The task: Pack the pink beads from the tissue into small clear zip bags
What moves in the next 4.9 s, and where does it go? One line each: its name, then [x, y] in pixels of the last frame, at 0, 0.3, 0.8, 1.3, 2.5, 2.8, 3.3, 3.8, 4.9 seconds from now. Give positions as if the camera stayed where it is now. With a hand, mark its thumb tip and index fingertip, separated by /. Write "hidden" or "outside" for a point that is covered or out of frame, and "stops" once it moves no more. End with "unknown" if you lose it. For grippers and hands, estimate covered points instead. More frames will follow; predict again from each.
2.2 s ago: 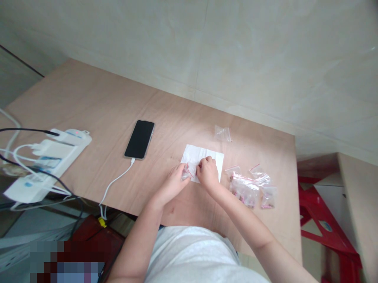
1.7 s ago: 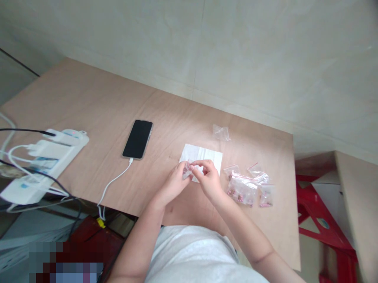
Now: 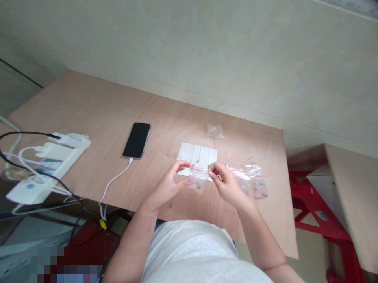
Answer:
small clear zip bag with pink beads: [199, 178] [200, 174] [200, 179] [199, 187] [205, 185] [236, 179] [236, 187] stops
small clear zip bag: [215, 130] [215, 130] [215, 130] [215, 130] [215, 130] [215, 130] [212, 131] [203, 137] [197, 157]
left hand: [192, 177]/[192, 167] [195, 171]/[196, 171] [198, 178]/[197, 182] [200, 180]/[195, 187] [196, 177]/[195, 182] [195, 177]/[196, 178] [190, 179]/[192, 180] [187, 173]/[190, 173] [188, 160]/[188, 157]
right hand: [210, 173]/[210, 176] [208, 172]/[208, 173] [203, 175]/[204, 176] [203, 175]/[205, 177] [211, 174]/[214, 176] [250, 168]/[252, 166] [219, 133]/[221, 132] [213, 141]/[214, 143] [203, 168]/[203, 168]

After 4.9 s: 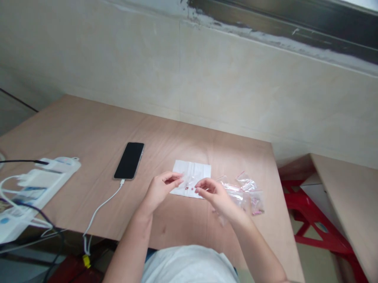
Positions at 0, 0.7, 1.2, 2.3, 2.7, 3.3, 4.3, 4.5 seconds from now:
small clear zip bag: [191, 179] [192, 208] [194, 205] [189, 214] [189, 212] [186, 215] [173, 191] [174, 191]
left hand: [183, 180]/[183, 177] [192, 214]/[187, 216] [195, 211]/[190, 213] [184, 206]/[183, 210] [182, 211]/[184, 205] [180, 211]/[188, 205] [183, 198]/[181, 182] [184, 196]/[182, 182]
right hand: [197, 189]/[197, 189] [189, 208]/[189, 222] [191, 206]/[192, 213] [196, 211]/[200, 215] [195, 216]/[199, 221] [195, 210]/[200, 220] [190, 180]/[190, 180] [183, 187]/[181, 186]

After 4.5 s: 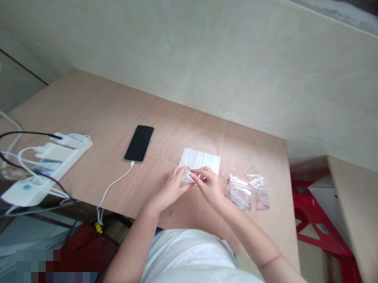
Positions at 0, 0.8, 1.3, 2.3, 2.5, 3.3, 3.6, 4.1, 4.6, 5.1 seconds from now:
small clear zip bag: [187, 178] [189, 180] [187, 178] [194, 180] [194, 180] [189, 178] stops
left hand: [193, 183]/[192, 169] [194, 187]/[190, 174] [191, 187]/[187, 174] [199, 189]/[197, 176] [199, 189]/[197, 174] [193, 188]/[191, 172] [193, 186]/[191, 172] [193, 185]/[190, 171] [192, 187]/[191, 172] [194, 183]/[192, 171]
right hand: [194, 174]/[191, 173] [196, 177]/[194, 175] [197, 172]/[197, 173] [204, 174]/[203, 173] [201, 175]/[201, 174] [198, 176]/[198, 170] [200, 173]/[195, 172] [200, 175]/[193, 174] [198, 174]/[194, 175] [196, 177]/[191, 174]

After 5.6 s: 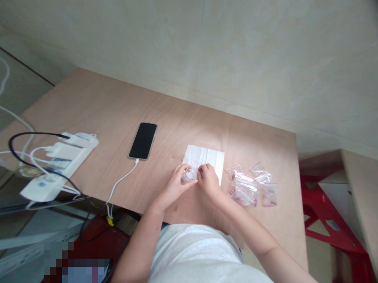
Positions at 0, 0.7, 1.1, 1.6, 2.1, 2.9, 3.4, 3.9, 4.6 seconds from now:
small clear zip bag: [190, 175] [192, 173] [191, 174] [200, 181] [224, 225] outside outside outside [257, 236]
bunch of pink beads: hidden hidden hidden hidden [217, 232] outside outside outside [252, 242]
left hand: [195, 181]/[192, 168] [196, 178]/[192, 167] [194, 179]/[192, 168] [201, 180]/[197, 170] [202, 189]/[205, 189] [214, 198]/[209, 204] [231, 201]/[222, 205] [222, 198]/[216, 201] [214, 189]/[210, 195]
right hand: [201, 172]/[197, 172] [205, 172]/[200, 167] [203, 173]/[200, 173] [202, 180]/[203, 176] [221, 187]/[220, 191] [226, 196]/[226, 197] [233, 200]/[230, 199] [232, 199]/[227, 196] [226, 188]/[224, 188]

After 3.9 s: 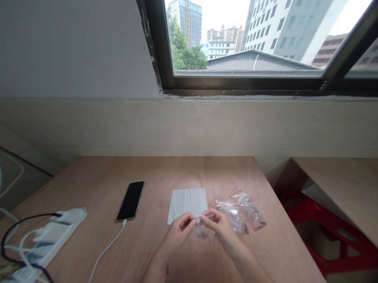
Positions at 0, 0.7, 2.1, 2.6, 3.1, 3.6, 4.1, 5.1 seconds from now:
small clear zip bag: [202, 228] [197, 220] [205, 212] [222, 208] stops
bunch of pink beads: [203, 235] [198, 229] [208, 221] [214, 211] stops
left hand: [197, 220]/[196, 228] [192, 217]/[192, 226] [192, 217]/[194, 220] [185, 219]/[188, 219] [186, 228]/[192, 223] [180, 236]/[180, 238] [180, 235]/[180, 237] [181, 231]/[181, 235]
right hand: [202, 217]/[203, 220] [202, 213]/[204, 216] [214, 204]/[217, 208] [240, 201]/[243, 193] [225, 213]/[228, 200] [249, 229]/[249, 237] stops

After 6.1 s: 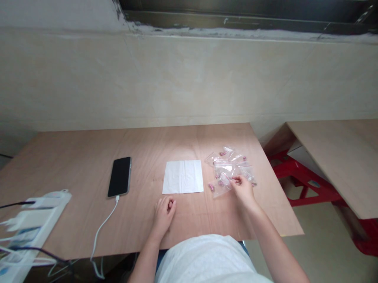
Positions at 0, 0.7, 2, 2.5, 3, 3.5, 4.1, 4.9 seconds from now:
small clear zip bag: [221, 185] [196, 197] [187, 204] [173, 192] [166, 187] [168, 183] [169, 181] [170, 178]
bunch of pink beads: [211, 188] [200, 207] [189, 210] [166, 195] [161, 194] [168, 184] [173, 178] [173, 175]
left hand: [175, 203]/[175, 206] [193, 203]/[197, 202] [193, 209]/[192, 218] [183, 200]/[182, 186] [175, 197]/[172, 186] [175, 195]/[171, 182] [170, 188]/[167, 188] [176, 188]/[168, 175]
right hand: [230, 180]/[232, 179] [208, 195]/[211, 199] [199, 197]/[199, 203] [194, 186]/[194, 185] [185, 185]/[186, 186] [187, 183]/[188, 185] [187, 181]/[189, 183] [186, 180]/[189, 182]

